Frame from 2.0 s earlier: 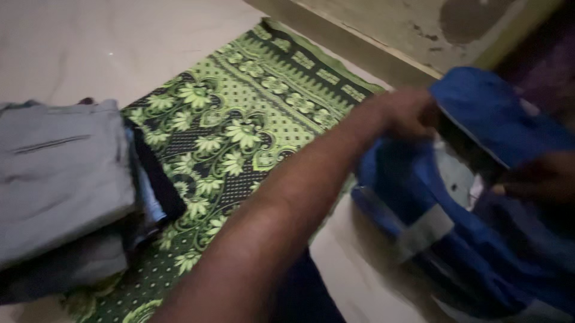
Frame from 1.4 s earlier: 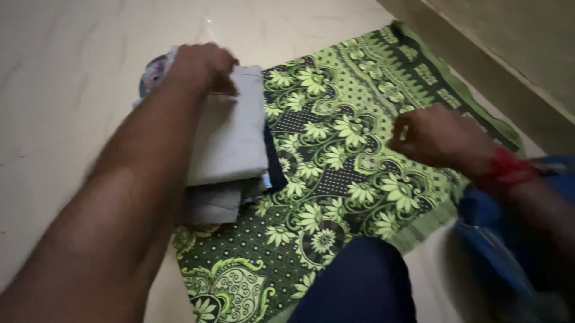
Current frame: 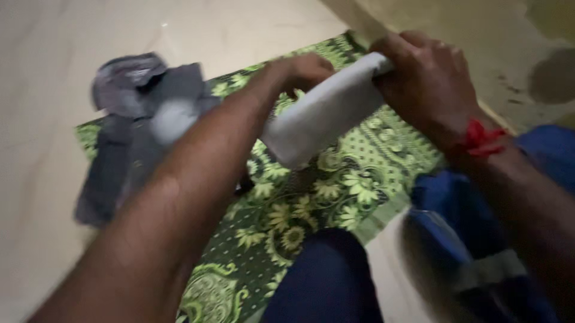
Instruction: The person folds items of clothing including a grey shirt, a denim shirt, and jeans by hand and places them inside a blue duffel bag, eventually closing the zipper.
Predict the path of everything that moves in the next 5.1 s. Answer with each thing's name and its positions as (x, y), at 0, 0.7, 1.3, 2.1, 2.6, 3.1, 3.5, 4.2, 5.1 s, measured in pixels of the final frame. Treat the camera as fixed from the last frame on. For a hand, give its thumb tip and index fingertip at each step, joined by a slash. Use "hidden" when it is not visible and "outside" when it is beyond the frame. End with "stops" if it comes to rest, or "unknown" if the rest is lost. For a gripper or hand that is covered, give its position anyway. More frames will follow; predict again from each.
folded light grey trousers: (325, 109) outside outside outside outside outside outside outside outside
blue duffel bag: (494, 233) (494, 233) (494, 233) (494, 233) (494, 233) outside outside outside outside
left hand: (336, 83)/(331, 82) (533, 112)/(519, 123) (549, 176)/(532, 147) (534, 183)/(516, 160) (532, 194)/(517, 162) (550, 208)/(532, 199) outside/(554, 198) outside (518, 171)/(531, 160)
right hand: (373, 74)/(370, 53) outside outside (557, 303)/outside (558, 265)/(562, 242) outside (540, 247)/(541, 240) outside (511, 203)/(513, 180)

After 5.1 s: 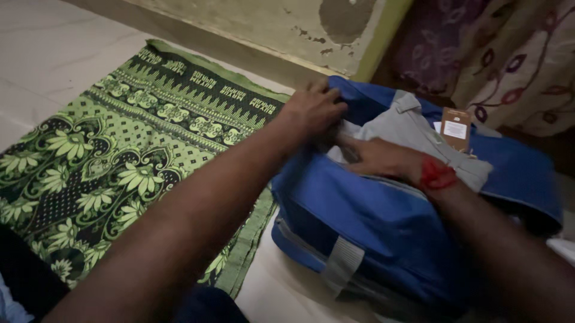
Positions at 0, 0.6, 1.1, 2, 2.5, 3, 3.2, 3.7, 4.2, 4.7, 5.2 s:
folded light grey trousers: (409, 135) (418, 159) (425, 143) (373, 148) (393, 156) (397, 167) (388, 159) (386, 161) (361, 155) (353, 152) (346, 149)
blue duffel bag: (409, 211) (402, 207) (402, 200) (404, 201) (396, 201) (401, 198) (405, 199) (407, 198) (392, 190) (391, 190) (401, 184)
left hand: (336, 126)/(342, 110) (341, 116)/(347, 97) (356, 92)/(355, 73) (370, 104)/(397, 74) (384, 95)/(393, 87) (393, 63)/(391, 52) (384, 82)/(392, 57) (373, 94)/(375, 82) (371, 90)/(371, 72) (353, 119)/(343, 65) (346, 164)/(342, 103)
right hand: (339, 166)/(338, 136) (325, 153)/(353, 119) (331, 154)/(348, 130) (388, 181)/(380, 137) (389, 168)/(399, 128) (374, 159)/(376, 132) (398, 145)/(417, 134) (399, 153)/(420, 164) (351, 125)/(369, 134) (360, 183)/(371, 191) (361, 193)/(369, 199)

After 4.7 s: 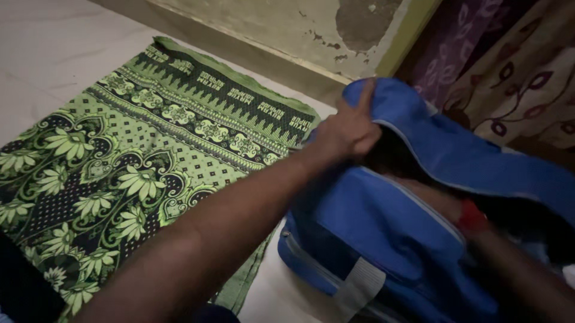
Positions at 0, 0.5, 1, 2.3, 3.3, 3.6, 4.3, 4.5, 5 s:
folded light grey trousers: (370, 163) (363, 159) (344, 183) hidden hidden hidden hidden hidden hidden
dark grey denim shirt: hidden hidden hidden outside outside outside outside outside (249, 139)
blue duffel bag: (418, 211) (425, 204) (389, 224) (166, 307) stops
left hand: (375, 131)/(368, 73) (363, 175)/(362, 112) (317, 171)/(316, 128) outside outside outside outside outside (200, 52)/outside
right hand: (376, 197)/(386, 205) (377, 207)/(384, 213) (397, 200)/(401, 202) outside/(13, 297) outside outside/(28, 262) (7, 319)/outside (36, 296)/outside (317, 172)/(288, 100)

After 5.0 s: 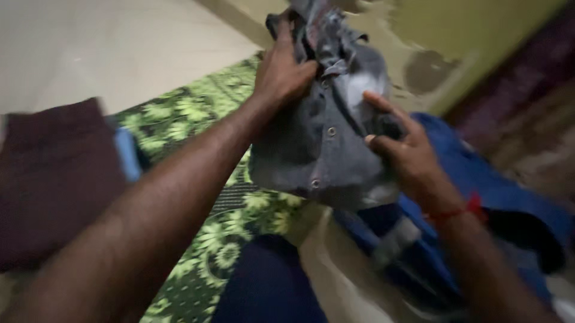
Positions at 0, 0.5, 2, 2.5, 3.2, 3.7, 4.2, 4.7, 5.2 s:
dark grey denim shirt: (328, 121) (558, 206) (492, 261) (499, 263) (492, 291) (483, 284) (471, 292) (498, 276) (523, 261)
blue duffel bag: (458, 224) (458, 224) (458, 224) (458, 224) (464, 210) (467, 211) (460, 207) (444, 221) (444, 225)
left hand: (313, 64)/(281, 7) (544, 132)/(516, 79) (497, 164)/(489, 176) (541, 161)/(542, 177) outside/(565, 209) outside/(571, 237) outside/(571, 223) (507, 242)/(485, 227) (483, 269)/(472, 241)
right hand: (369, 145)/(364, 101) outside (545, 275)/outside (529, 240)/(566, 221) (467, 245)/(470, 222) (503, 226)/(514, 215) (489, 222)/(504, 207) (491, 249)/(494, 236) outside/(546, 307)

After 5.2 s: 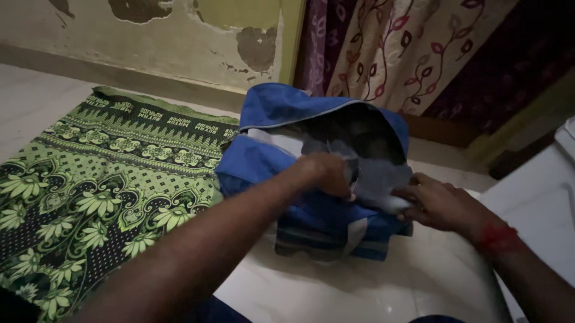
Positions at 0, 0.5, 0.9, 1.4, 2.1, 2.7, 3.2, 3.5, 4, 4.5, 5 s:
dark grey denim shirt: (368, 170) (363, 158) (375, 155) (348, 149) (341, 141) (346, 148) (346, 156) (346, 153) (348, 155) (328, 153) (328, 153)
blue duffel bag: (314, 175) (315, 178) (319, 178) (323, 167) (323, 177) stops
left hand: (347, 194)/(336, 176) (355, 181)/(351, 183) (364, 173)/(373, 157) (370, 198)/(375, 190) (346, 185)/(356, 169) (352, 183)/(358, 176) (347, 186)/(354, 180) (353, 182)/(345, 171) (356, 178)/(351, 174) (228, 122)/(224, 120) outside
right hand: (405, 213)/(397, 193) (406, 167)/(407, 164) (398, 196)/(394, 181) (390, 183)/(387, 177) (358, 155)/(360, 124) (335, 147)/(339, 126) (331, 155)/(334, 132) (331, 156)/(334, 131) (338, 149)/(345, 137) (307, 136)/(319, 132) (114, 183)/(126, 173)

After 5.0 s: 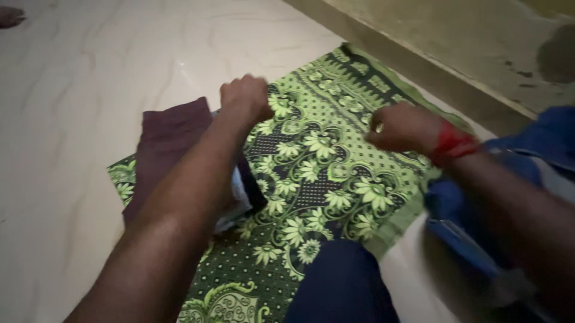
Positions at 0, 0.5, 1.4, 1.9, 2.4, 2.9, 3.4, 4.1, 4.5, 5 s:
folded maroon trousers: (166, 153) (186, 167) (187, 157) (233, 179) (314, 109) outside outside outside outside outside
blue duffel bag: (512, 220) (512, 220) (512, 220) (512, 220) (512, 220) (512, 220) (512, 220) (512, 220) outside outside
left hand: (262, 111)/(261, 99) (193, 186)/(174, 153) (197, 162)/(140, 153) (218, 165)/(190, 177) (302, 93)/(289, 75) outside outside outside/(572, 172) outside/(545, 172) (545, 188)/outside
right hand: (369, 139)/(376, 132) (227, 188)/(234, 179) (226, 163)/(230, 161) (264, 151)/(264, 165) (363, 143)/(360, 137) outside outside outside outside outside

